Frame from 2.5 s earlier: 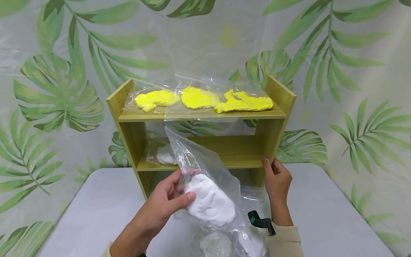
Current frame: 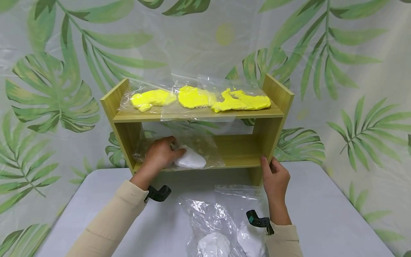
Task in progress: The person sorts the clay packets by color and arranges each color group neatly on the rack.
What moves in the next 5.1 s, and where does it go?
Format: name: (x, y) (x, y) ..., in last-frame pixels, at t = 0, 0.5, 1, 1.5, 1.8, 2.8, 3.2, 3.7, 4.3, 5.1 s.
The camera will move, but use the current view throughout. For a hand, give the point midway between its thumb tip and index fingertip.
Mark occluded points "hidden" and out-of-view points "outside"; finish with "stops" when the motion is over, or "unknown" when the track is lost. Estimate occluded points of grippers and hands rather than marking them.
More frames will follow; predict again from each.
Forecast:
left hand: (184, 149) (185, 145) (182, 142) (180, 141) (178, 150) (190, 204) (196, 221) (201, 234) (201, 242) (196, 243)

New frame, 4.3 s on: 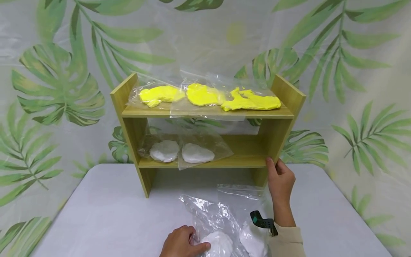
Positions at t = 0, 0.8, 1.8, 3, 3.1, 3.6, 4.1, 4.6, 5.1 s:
white clay packet: (216, 243) (212, 244) (204, 242) (197, 223) (198, 223) (202, 230) (209, 239) (226, 242) (224, 219)
left hand: (205, 241) (199, 242) (194, 235) (191, 214) (192, 214) (194, 217) (200, 226) (215, 229) (212, 204)

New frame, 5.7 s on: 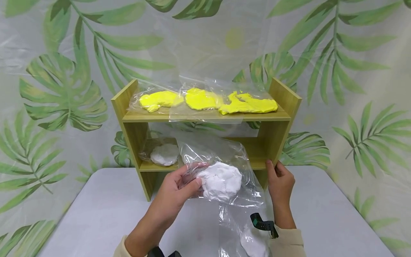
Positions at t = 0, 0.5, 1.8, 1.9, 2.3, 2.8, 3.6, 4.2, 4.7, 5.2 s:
white clay packet: (220, 181) (222, 155) (214, 148) (213, 148) (214, 149) stops
left hand: (207, 172) (210, 149) (208, 141) (207, 141) (208, 142) (208, 147) (206, 162) (216, 201) (219, 235) (221, 226)

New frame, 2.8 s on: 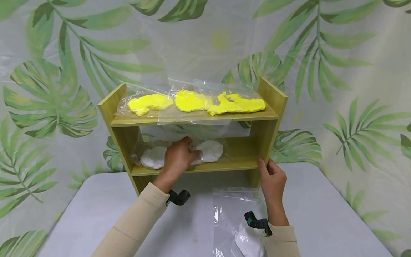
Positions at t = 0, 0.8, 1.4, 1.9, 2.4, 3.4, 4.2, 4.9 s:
white clay packet: (248, 239) (248, 239) (248, 239) (248, 239) (248, 239) (251, 241) (233, 239) (236, 237)
left hand: (200, 149) (197, 163) (209, 202) (213, 236) (215, 227) (239, 238) (217, 230) (227, 223)

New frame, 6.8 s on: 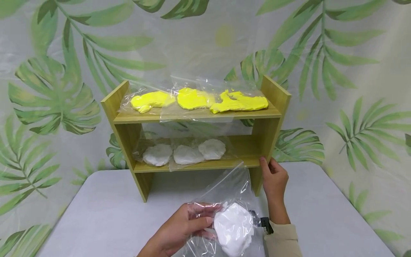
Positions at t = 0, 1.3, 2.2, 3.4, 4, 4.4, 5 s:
white clay packet: (233, 228) (227, 174) (237, 142) (242, 147) stops
left hand: (220, 214) (213, 156) (226, 130) (235, 140) (229, 138) (220, 132) (189, 146)

